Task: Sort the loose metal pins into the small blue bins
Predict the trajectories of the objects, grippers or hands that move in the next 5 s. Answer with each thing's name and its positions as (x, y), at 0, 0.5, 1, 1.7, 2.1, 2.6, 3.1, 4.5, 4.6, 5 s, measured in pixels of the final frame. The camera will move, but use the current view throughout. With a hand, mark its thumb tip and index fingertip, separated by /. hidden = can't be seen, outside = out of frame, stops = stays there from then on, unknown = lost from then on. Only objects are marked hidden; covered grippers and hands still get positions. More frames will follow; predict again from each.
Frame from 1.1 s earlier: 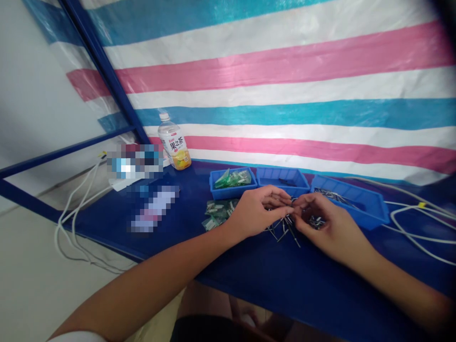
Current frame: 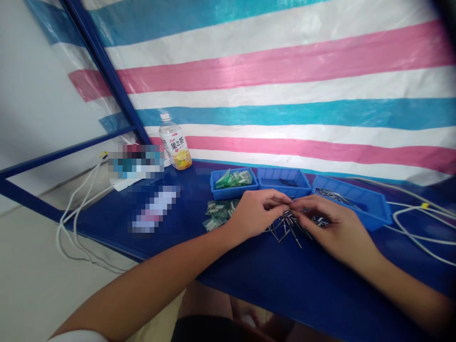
left hand: (288, 210)/(292, 204) (291, 214)/(285, 207) (292, 215)/(292, 201) (284, 218)/(286, 207) (277, 213)/(284, 210) (272, 208)/(282, 206) (281, 203)/(290, 197) (285, 209)/(293, 196) (288, 210)/(292, 196) (291, 208)/(295, 197)
right hand: (298, 214)/(292, 210) (299, 213)/(294, 207) (296, 216)/(297, 212) (320, 194)/(315, 192) (309, 186)/(301, 184) (293, 216)/(284, 209) (296, 214)/(290, 208) (297, 213)/(296, 211) (297, 214)/(297, 212) (306, 208)/(301, 194)

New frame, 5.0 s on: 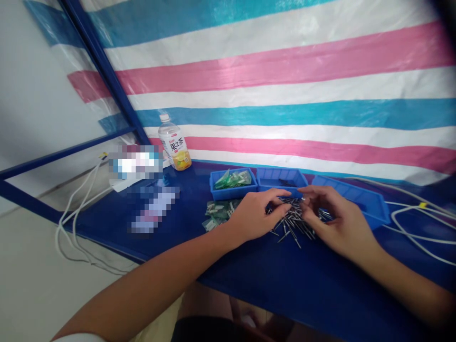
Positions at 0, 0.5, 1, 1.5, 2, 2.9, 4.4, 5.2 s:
thin metal pin: (289, 205) (288, 207) (288, 200) (289, 205) (294, 204) (289, 203) (311, 182) hidden
left hand: (290, 209)/(293, 197) (286, 207)/(296, 198) (284, 207)/(282, 202) (287, 210)/(285, 202) (291, 211)/(294, 202) (288, 207)/(274, 198) (278, 215)/(283, 208) (272, 210)/(283, 195)
right hand: (305, 208)/(300, 195) (293, 215)/(292, 207) (301, 207)/(298, 203) (295, 214)/(293, 211) (300, 211)/(298, 203) (296, 210)/(295, 198) (308, 191)/(306, 196) (315, 191)/(306, 200)

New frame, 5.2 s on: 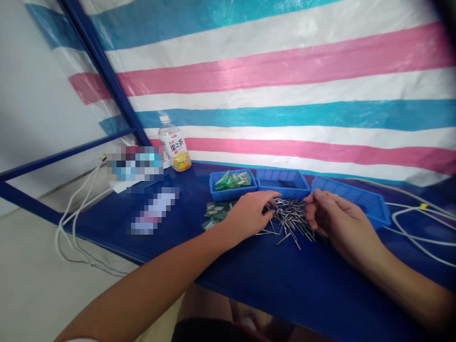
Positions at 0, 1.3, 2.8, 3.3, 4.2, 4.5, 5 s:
thin metal pin: hidden (291, 201) (287, 209) (290, 206) (291, 206) (293, 201) (319, 181)
left hand: (272, 211)/(283, 197) (276, 207)/(287, 199) (285, 210)/(291, 205) (290, 214)/(282, 202) (290, 212)/(294, 192) (290, 208)/(291, 187) (289, 226)/(291, 214)
right hand: (315, 192)/(306, 201) (300, 206)/(300, 208) (291, 217)/(289, 211) (297, 211)/(295, 203) (293, 213)/(288, 212) (293, 212)/(288, 211) (318, 188)/(311, 192)

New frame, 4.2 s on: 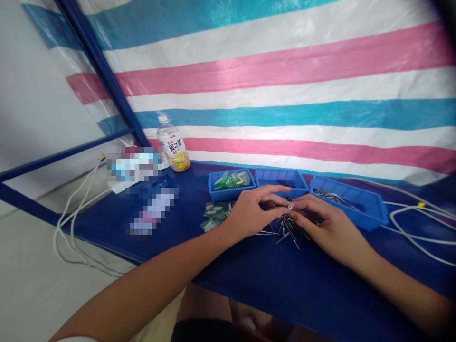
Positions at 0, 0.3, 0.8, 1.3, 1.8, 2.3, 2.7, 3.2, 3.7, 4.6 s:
thin metal pin: (290, 206) (291, 201) (318, 180) hidden hidden hidden hidden hidden hidden hidden
left hand: (289, 212)/(292, 192) (288, 208)/(290, 187) (288, 226)/(290, 214) (280, 218)/(283, 209) (276, 217)/(284, 212) (273, 207)/(288, 205) (276, 207)/(292, 201) (283, 211)/(289, 209) (289, 214)/(291, 201) (286, 209)/(296, 203)
right hand: (291, 213)/(286, 211) (291, 211)/(287, 211) (316, 188)/(309, 191) (315, 190)/(306, 200) (312, 193)/(305, 204) (311, 194)/(302, 205) (305, 198)/(303, 214) (296, 213)/(292, 210) (294, 217)/(294, 214) (296, 215)/(294, 215)

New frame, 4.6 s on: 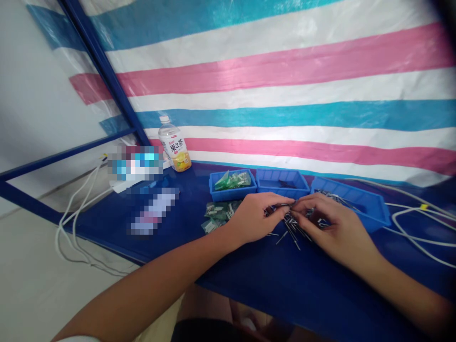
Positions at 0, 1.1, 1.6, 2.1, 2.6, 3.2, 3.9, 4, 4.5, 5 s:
thin metal pin: (291, 207) (287, 207) (295, 197) (312, 184) hidden hidden hidden hidden hidden hidden
left hand: (287, 210)/(297, 204) (283, 210)/(282, 197) (295, 221)/(290, 201) (290, 235)/(292, 221) (277, 215)/(284, 215) (278, 203)/(291, 195) (291, 208)/(293, 195) (290, 206)/(291, 197) (291, 212)/(296, 202) (287, 204)/(273, 194)
right hand: (297, 215)/(295, 215) (293, 217)/(285, 213) (296, 210)/(288, 211) (307, 194)/(301, 201) (316, 190)/(308, 198) (299, 205)/(298, 204) (299, 217)/(293, 198) (300, 215)/(294, 203) (296, 215)/(295, 213) (298, 211)/(297, 208)

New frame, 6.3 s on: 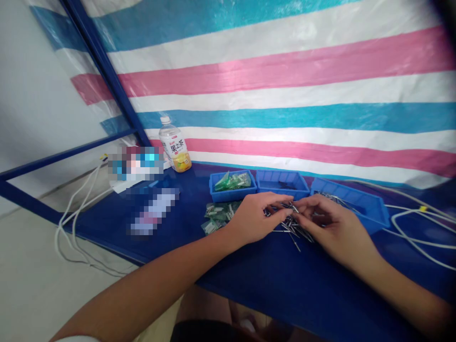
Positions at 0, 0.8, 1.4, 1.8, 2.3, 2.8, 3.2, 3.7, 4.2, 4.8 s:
thin metal pin: (294, 207) (288, 205) (301, 193) hidden hidden hidden hidden hidden hidden hidden
left hand: (291, 212)/(297, 201) (285, 209)/(280, 202) (289, 213)/(288, 196) (285, 228)/(286, 211) (276, 213)/(282, 212) (282, 208)/(286, 206) (287, 212)/(290, 209) (285, 205)/(289, 198) (287, 207)/(290, 204) (281, 208)/(282, 205)
right hand: (296, 214)/(295, 210) (294, 214)/(289, 208) (301, 202)/(298, 207) (330, 185)/(321, 195) (321, 189)/(313, 199) (298, 208)/(296, 206) (294, 215)/(292, 215) (304, 208)/(303, 207) (297, 216)/(294, 215) (302, 214)/(298, 213)

